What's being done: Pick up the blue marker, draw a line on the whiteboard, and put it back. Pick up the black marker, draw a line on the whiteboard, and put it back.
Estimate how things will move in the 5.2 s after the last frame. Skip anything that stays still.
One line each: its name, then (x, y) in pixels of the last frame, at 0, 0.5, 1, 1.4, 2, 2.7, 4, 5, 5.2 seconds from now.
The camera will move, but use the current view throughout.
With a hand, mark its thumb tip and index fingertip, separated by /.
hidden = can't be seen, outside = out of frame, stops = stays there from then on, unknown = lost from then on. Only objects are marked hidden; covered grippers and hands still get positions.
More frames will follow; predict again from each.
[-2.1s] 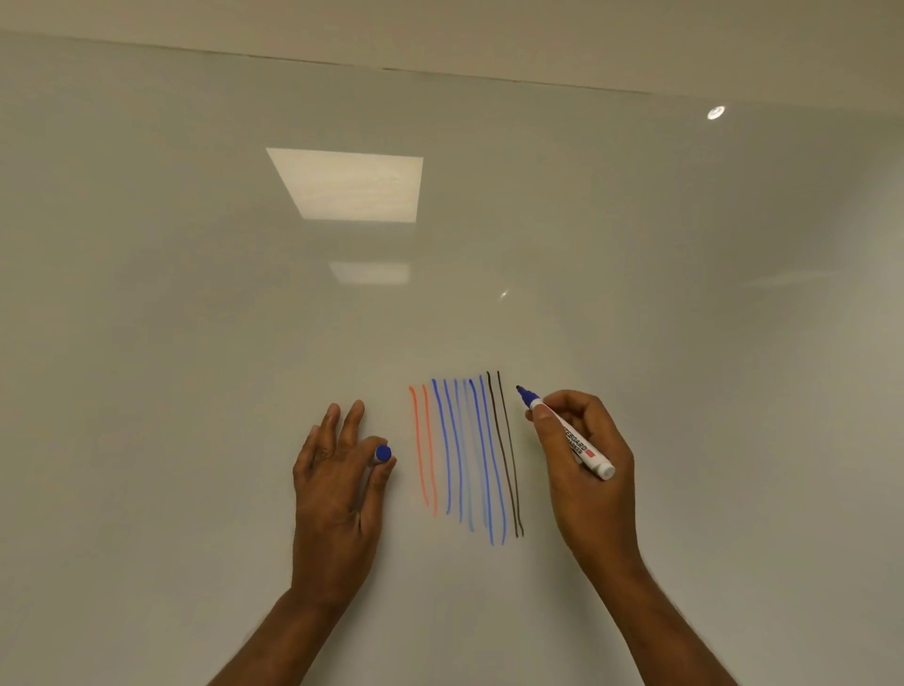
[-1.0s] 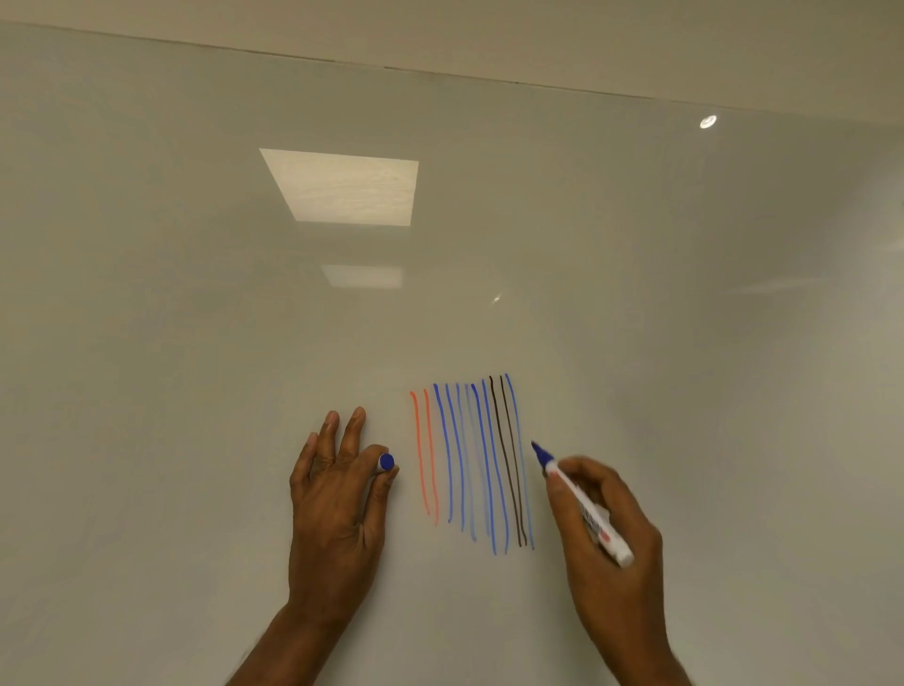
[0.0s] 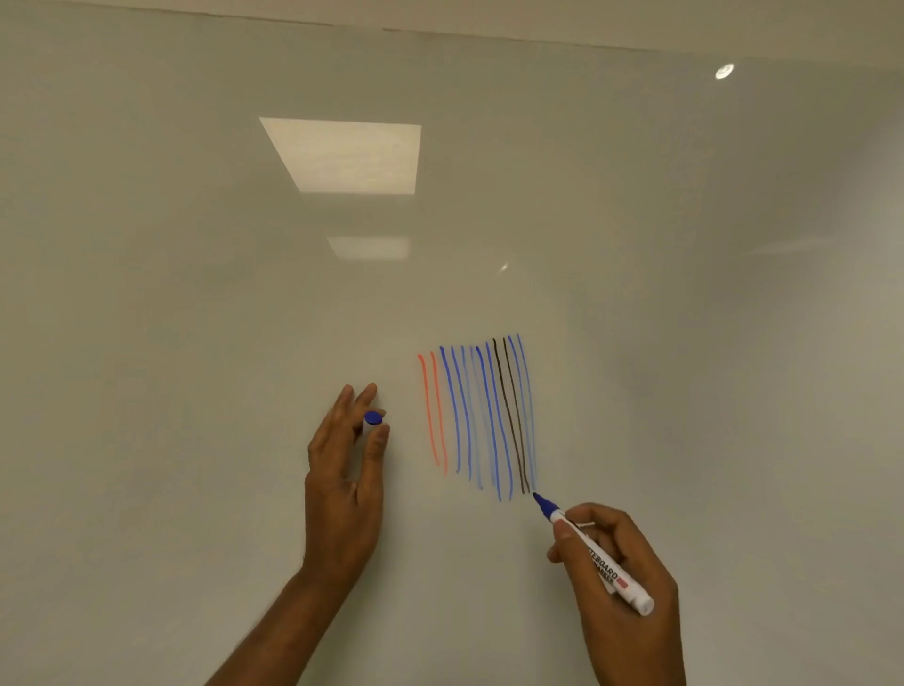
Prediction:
blue marker with white barrel: (596, 556) (391, 615) (309, 653) outside outside outside outside stops
left hand: (378, 430)/(374, 394) (271, 521)/(305, 501) (224, 593)/(264, 566) (145, 683)/(193, 655) outside outside outside outside outside
right hand: (559, 547)/(563, 527) (391, 598)/(362, 573) (300, 643)/(276, 620) outside outside outside outside outside outside

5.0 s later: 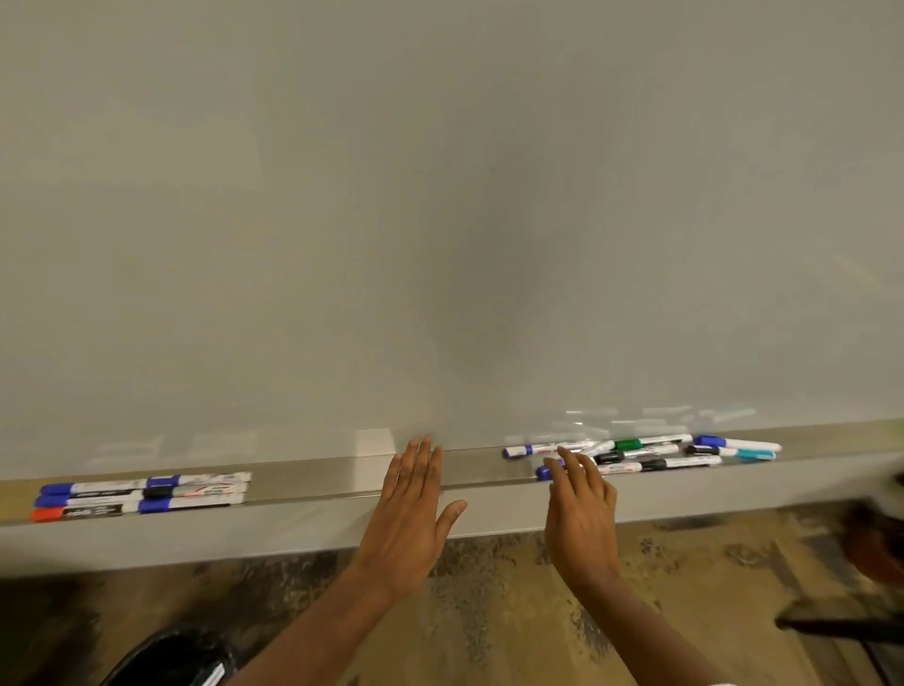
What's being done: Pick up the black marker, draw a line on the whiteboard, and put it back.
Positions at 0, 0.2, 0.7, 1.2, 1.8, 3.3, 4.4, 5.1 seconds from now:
black marker with white barrel: (588, 468) (588, 468) (588, 468) (592, 470) (578, 431) outside hidden outside
left hand: (463, 500)/(437, 444) (490, 500)/(468, 446) (529, 498)/(512, 446) (523, 500)/(512, 462) (536, 439)/(527, 402) unknown
right hand: (559, 501)/(552, 463) (596, 505)/(592, 466) (592, 491)/(586, 466) (586, 481)/(579, 464) (562, 434)/(559, 414) unknown

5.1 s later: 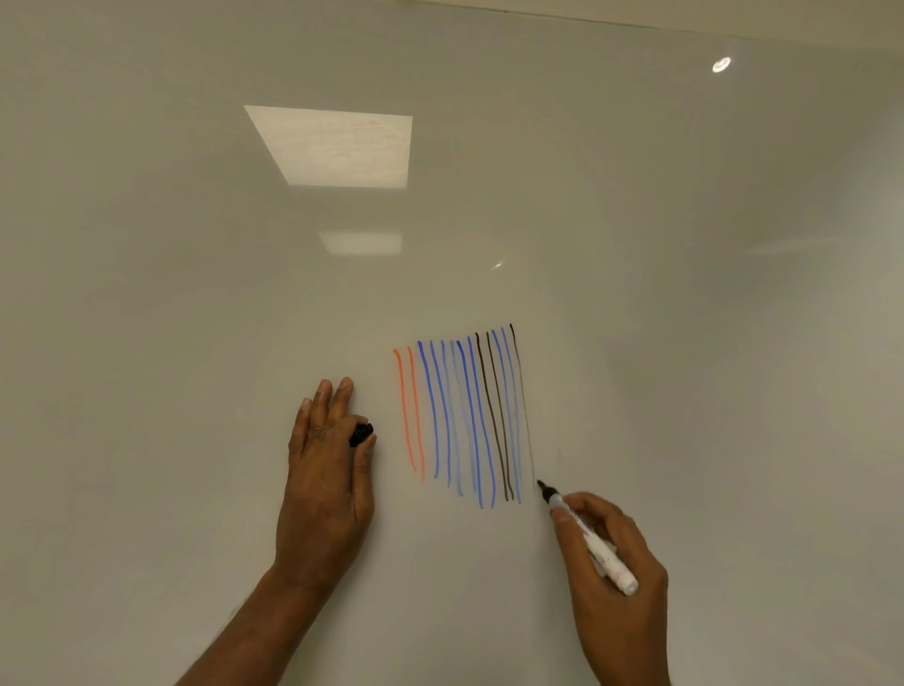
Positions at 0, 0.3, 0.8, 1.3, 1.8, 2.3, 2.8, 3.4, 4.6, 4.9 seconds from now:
black marker with white barrel: (589, 539) (569, 392) (587, 479) (594, 574) (382, 667) outside outside outside outside outside
left hand: (363, 437)/(368, 428) (364, 437)/(369, 426) (364, 438)/(369, 429) (347, 458)/(345, 417) (267, 566)/(296, 542) (214, 652)/(250, 613) outside outside outside outside
right hand: (561, 511)/(565, 502) (546, 378)/(552, 359) (562, 469)/(568, 446) (553, 561)/(564, 551) (377, 658)/(351, 630) outside/(249, 682) outside outside outside outside

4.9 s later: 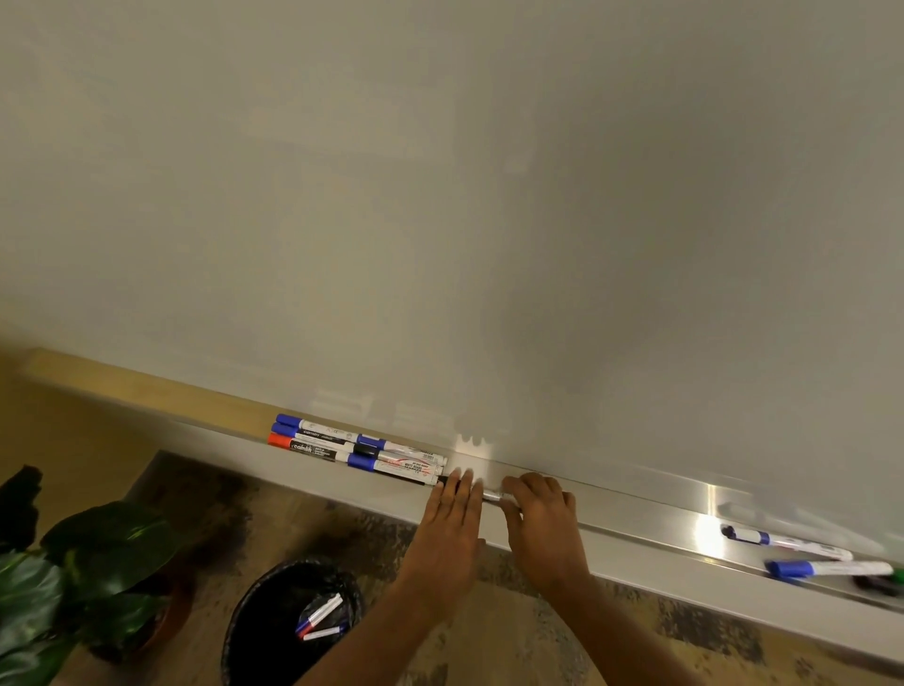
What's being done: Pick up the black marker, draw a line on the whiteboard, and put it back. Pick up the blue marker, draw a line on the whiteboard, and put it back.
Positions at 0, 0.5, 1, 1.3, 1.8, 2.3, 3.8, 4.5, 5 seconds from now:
blue marker with black-and-white barrel: (829, 569) (829, 569) (829, 569) (829, 569) (815, 573) (793, 571) (802, 513) outside outside
left hand: (476, 570)/(467, 495) (548, 523)/(519, 462) (664, 564)/(623, 492) (717, 577)/(667, 510) (754, 592)/(704, 520) (733, 581)/(712, 516) (813, 500)/(810, 459) outside unknown
right hand: (507, 498)/(505, 492) (559, 516)/(568, 492) (692, 560)/(700, 527) (780, 594)/(782, 555) (804, 614)/(795, 570) (781, 588)/(768, 563) (804, 508)/(795, 476) outside unknown

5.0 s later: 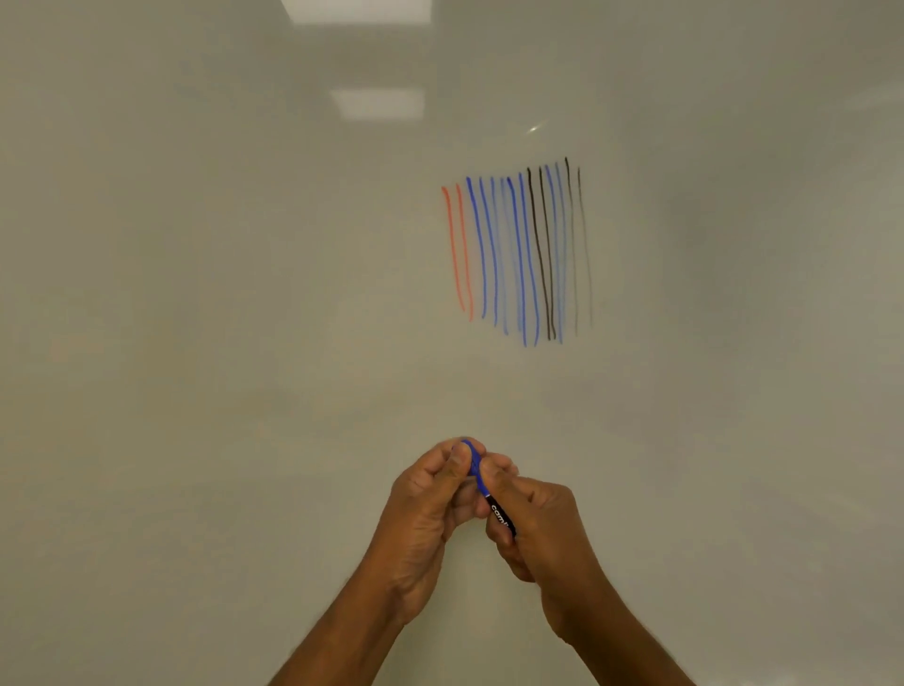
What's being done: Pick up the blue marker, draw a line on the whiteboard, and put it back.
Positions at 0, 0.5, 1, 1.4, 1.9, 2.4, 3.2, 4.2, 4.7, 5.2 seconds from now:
blue marker with black-and-white barrel: (494, 504) (592, 391) (671, 265) (633, 207) (640, 365) (630, 227) (552, 409) (342, 487) (269, 557) outside
left hand: (463, 446)/(486, 450) (409, 299)/(412, 283) (416, 254)/(397, 208) (421, 256)/(399, 211) (424, 258)/(401, 214) (421, 260)/(400, 214) (358, 319)/(372, 306) (254, 447)/(287, 426) (163, 528)/(205, 505) outside
right hand: (485, 463)/(487, 525) (594, 358)/(572, 336) (671, 222)/(644, 221) (623, 177)/(618, 171) (623, 339)/(627, 322) (614, 207)/(619, 184) (528, 399)/(523, 388) (321, 489)/(298, 467) (233, 563)/(222, 547) outside

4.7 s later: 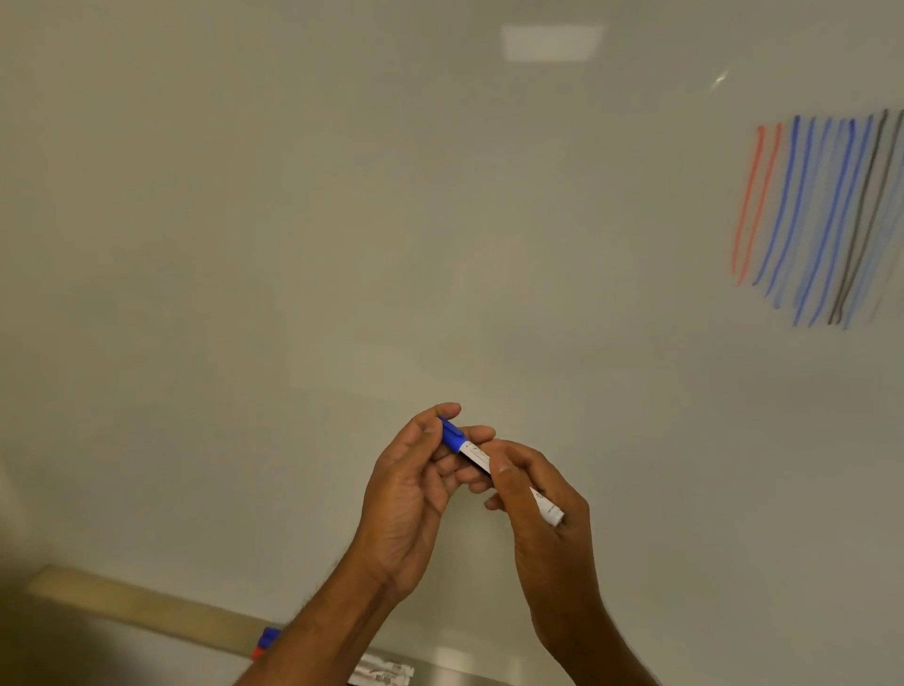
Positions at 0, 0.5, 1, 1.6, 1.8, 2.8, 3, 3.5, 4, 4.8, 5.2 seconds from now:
blue marker with black-and-white barrel: (500, 471) (367, 595) outside outside outside hidden hidden hidden hidden hidden hidden
left hand: (427, 421)/(456, 411) (311, 564)/(340, 544) outside outside outside outside outside outside/(475, 657) outside/(604, 675) outside/(630, 675) outside/(630, 670)
right hand: (503, 468)/(483, 451) (356, 603)/(356, 590) outside outside outside outside outside outside outside outside outside

